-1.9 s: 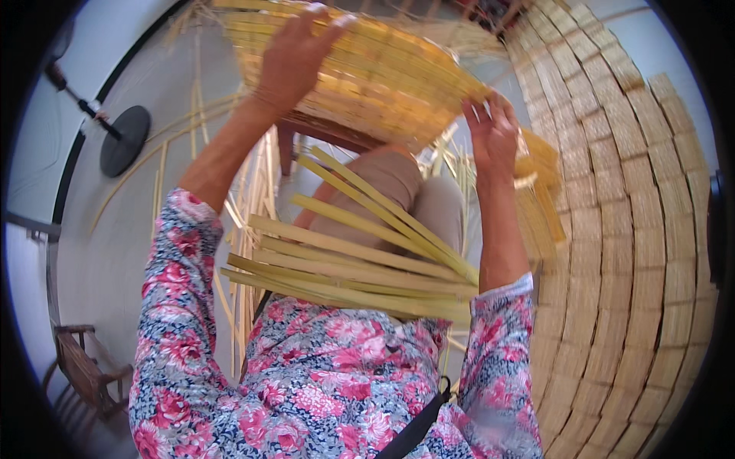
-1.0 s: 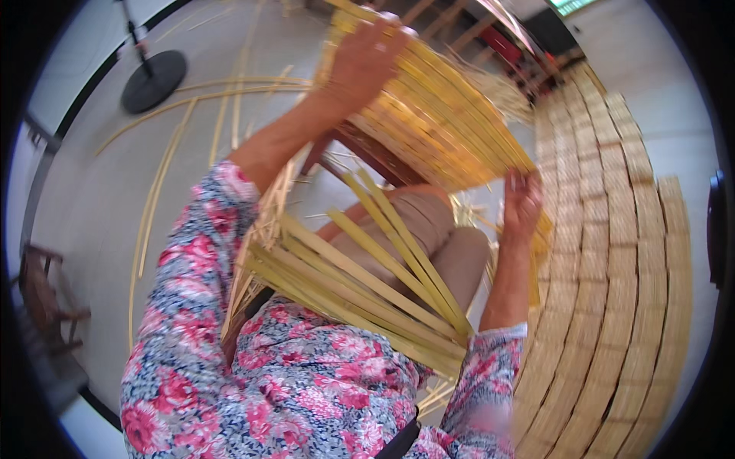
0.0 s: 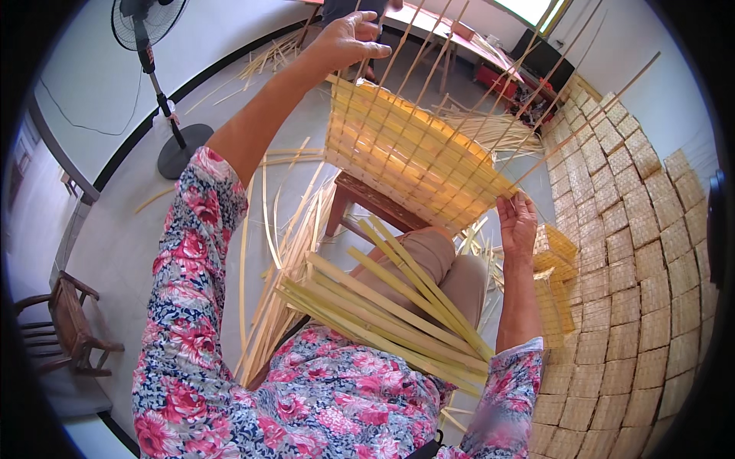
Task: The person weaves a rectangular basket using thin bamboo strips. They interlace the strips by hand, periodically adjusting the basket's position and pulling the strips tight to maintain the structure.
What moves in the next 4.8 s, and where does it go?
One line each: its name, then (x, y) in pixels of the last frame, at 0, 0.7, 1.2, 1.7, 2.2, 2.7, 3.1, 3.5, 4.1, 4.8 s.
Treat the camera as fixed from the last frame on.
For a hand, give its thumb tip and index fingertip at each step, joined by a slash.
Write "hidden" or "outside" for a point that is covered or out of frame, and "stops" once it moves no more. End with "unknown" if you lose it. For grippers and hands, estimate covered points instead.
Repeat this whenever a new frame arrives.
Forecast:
partly woven rectangular bamboo basket: (413, 155) (412, 159) (415, 161) (417, 163) (419, 177) (390, 138) (384, 145) (385, 142) (370, 137) (399, 148)
flat yellow-green bamboo strip: (425, 124) (426, 130) (427, 137) (425, 142) (475, 122) (522, 107) (660, 189) (479, 131) (445, 118) (424, 110)
left hand: (385, 47)/(373, 14) (403, 72)/(400, 50) (435, 70)/(426, 67) (485, 121)/(505, 113) (510, 199)/(521, 192) (487, 200)/(488, 197) (493, 197)/(496, 193) (498, 204)/(499, 201) (512, 162)/(520, 156) (312, 63)/(320, 55)
right hand: (520, 196)/(517, 192) (518, 197)/(516, 194) (513, 197)/(511, 194) (513, 197)/(511, 195) (511, 199)/(511, 197) (636, 209)/(634, 206) unknown

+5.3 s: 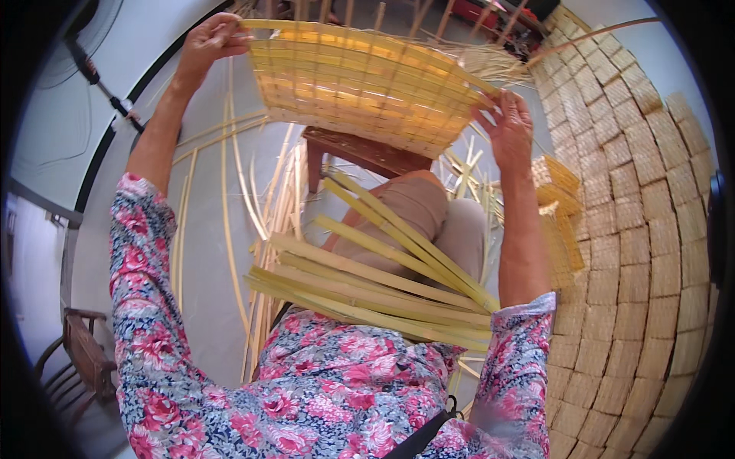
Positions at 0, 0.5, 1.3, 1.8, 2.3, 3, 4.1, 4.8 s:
partly woven rectangular bamboo basket: (362, 90) (368, 90) (394, 101) (397, 98) (385, 95) (380, 110) (355, 93) (362, 93)
flat yellow-green bamboo strip: (377, 42) (379, 48) (399, 63) (385, 46) (387, 49) hidden (357, 58) (366, 60)
left hand: (235, 24)/(246, 21) (254, 30)/(255, 33) (359, 57)/(376, 28) (436, 93)/(458, 66) (464, 109)/(468, 103) (465, 120)/(460, 115) (467, 126)/(476, 74) (454, 120)/(477, 81)
right hand: (511, 96)/(502, 95) (516, 103)/(507, 104) (517, 107)/(512, 105) (498, 112)/(491, 107) (495, 116)/(473, 99) (476, 126)/(447, 116) (471, 112)/(455, 109) (464, 119)/(450, 115)

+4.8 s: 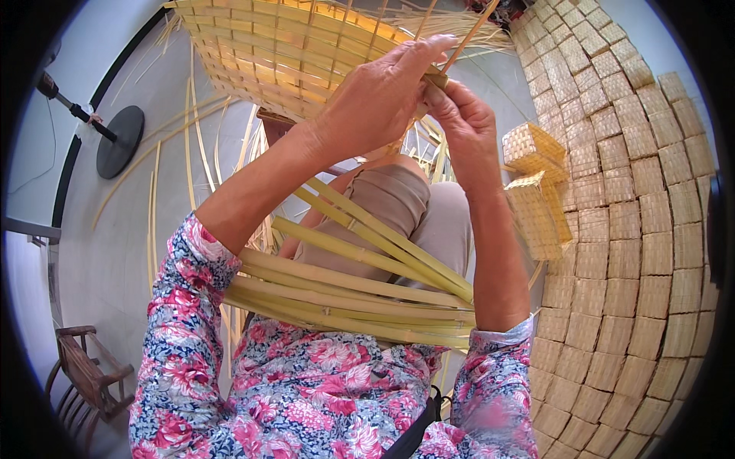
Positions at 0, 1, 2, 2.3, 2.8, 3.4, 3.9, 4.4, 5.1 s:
partly woven rectangular bamboo basket: (308, 63) (299, 65) (315, 59) (348, 57) (333, 52) (338, 52) (290, 67) (337, 46) (309, 59)
flat yellow-green bamboo strip: (310, 23) (346, 53) (347, 40) (367, 33) (370, 35) (383, 31) (357, 25) (339, 21) (324, 18)
left hand: (424, 86)/(451, 38) (236, 91)/(239, 82) (224, 69)/(246, 52) (222, 68)/(230, 52) (238, 68)/(244, 73) (256, 73)/(252, 91) (275, 70)/(272, 82) (273, 62)/(267, 67) (189, 47)/(190, 47)
right hand: (436, 85)/(418, 80) (252, 63)/(257, 55) (228, 64)/(228, 70) (232, 61)/(231, 67) (233, 104)/(255, 32) (253, 104)/(272, 39) (292, 103)/(297, 42) (283, 86)/(304, 40) (462, 119)/(470, 94)

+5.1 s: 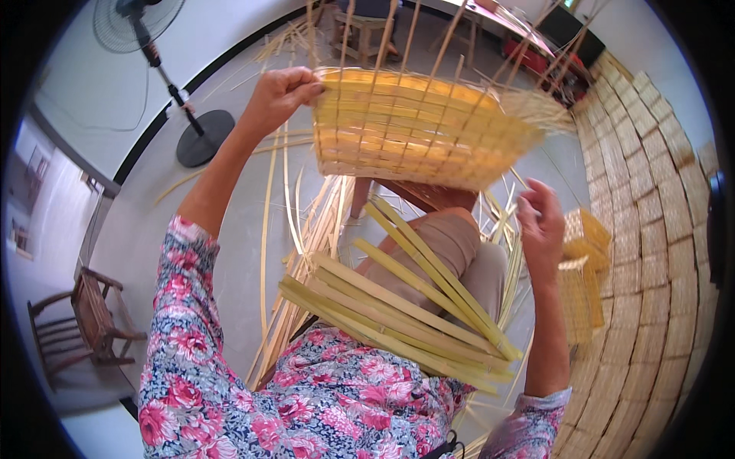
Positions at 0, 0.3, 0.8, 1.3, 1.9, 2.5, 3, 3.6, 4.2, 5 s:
partly woven rectangular bamboo basket: (413, 129) (423, 133) (431, 148) (431, 148) (431, 148) (418, 136) (418, 144) (424, 142) (400, 113) (374, 125)
flat yellow-green bamboo strip: (446, 273) (446, 273) (464, 272) (471, 255) (478, 226) (614, 153) (631, 179) (636, 183) (638, 128) (409, 45)
left hand: (322, 87)/(321, 87) (327, 83)/(313, 58) (385, 199)/(391, 193) (372, 181)/(367, 187) (355, 112)/(361, 117) (405, 31)/outside (467, 115)/(474, 116) (533, 119)/(526, 102) (495, 153)/(526, 148) (505, 83)/(522, 27)
right hand: (521, 200)/(530, 180) (545, 180)/(558, 171) (526, 295)/(519, 295) (531, 314)/(524, 312) (549, 300)/(542, 298) (537, 172)/(535, 164) (520, 166)/(515, 172) (513, 163)/(508, 166) (568, 175)/(563, 176) (547, 139)/(550, 142)

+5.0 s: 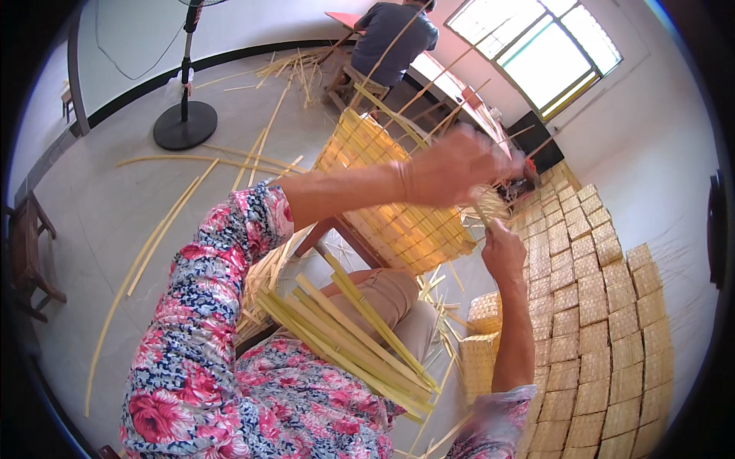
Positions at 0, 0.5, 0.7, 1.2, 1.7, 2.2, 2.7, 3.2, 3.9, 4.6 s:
partly woven rectangular bamboo basket: (388, 189) (396, 199) (397, 202) (394, 198) (389, 196) (402, 201) (392, 201) (405, 195) (410, 208) (410, 208)
flat yellow-green bamboo strip: (427, 140) (437, 143) (437, 148) (434, 142) (416, 164) (428, 167) (418, 163) (431, 169) stops
left hand: (483, 190)/(510, 162) (423, 168)/(425, 157) (430, 166)/(431, 160) (424, 171)/(425, 163) (426, 173)/(424, 164) (389, 165)/(413, 143) (387, 171)/(410, 147) (397, 181)/(421, 156) outside outside
right hand: (491, 230)/(493, 232) (505, 226)/(503, 212) (507, 224)/(505, 207) (512, 219)/(506, 203) (487, 235)/(482, 217) (492, 248)/(496, 231) (490, 235)/(488, 232) (498, 247)/(497, 243) outside/(386, 458) (376, 452)/(376, 446)

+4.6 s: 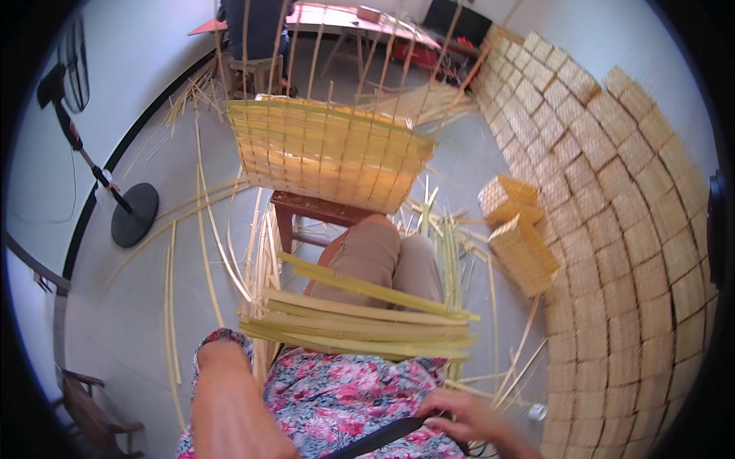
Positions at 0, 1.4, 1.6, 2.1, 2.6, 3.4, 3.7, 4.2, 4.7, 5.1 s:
partly woven rectangular bamboo basket: (327, 155) (327, 155) (327, 155) (327, 155) (327, 155) (313, 159) (310, 157) (308, 159) (314, 160) (321, 167)
flat yellow-green bamboo strip: (377, 290) (377, 290) (363, 284) (353, 287) (357, 201) (501, 83) (504, 75) (508, 78) (511, 80) (518, 83)
left hand: outside (283, 267)/(297, 243) (280, 267)/(292, 252) (270, 276)/(274, 272) (241, 155)/(245, 152) (264, 50)/(270, 34) (297, 68)/(299, 54) (353, 90)/(353, 77) (397, 100)/(412, 81) (422, 129)/(452, 82)
right hand: (425, 422)/(424, 415) (469, 307)/(470, 295) (456, 310)/(453, 295) (451, 296)/(451, 294) (478, 257)/(471, 255) (419, 139)/(418, 137) (413, 141)/(412, 144) (406, 141)/(406, 146) stops

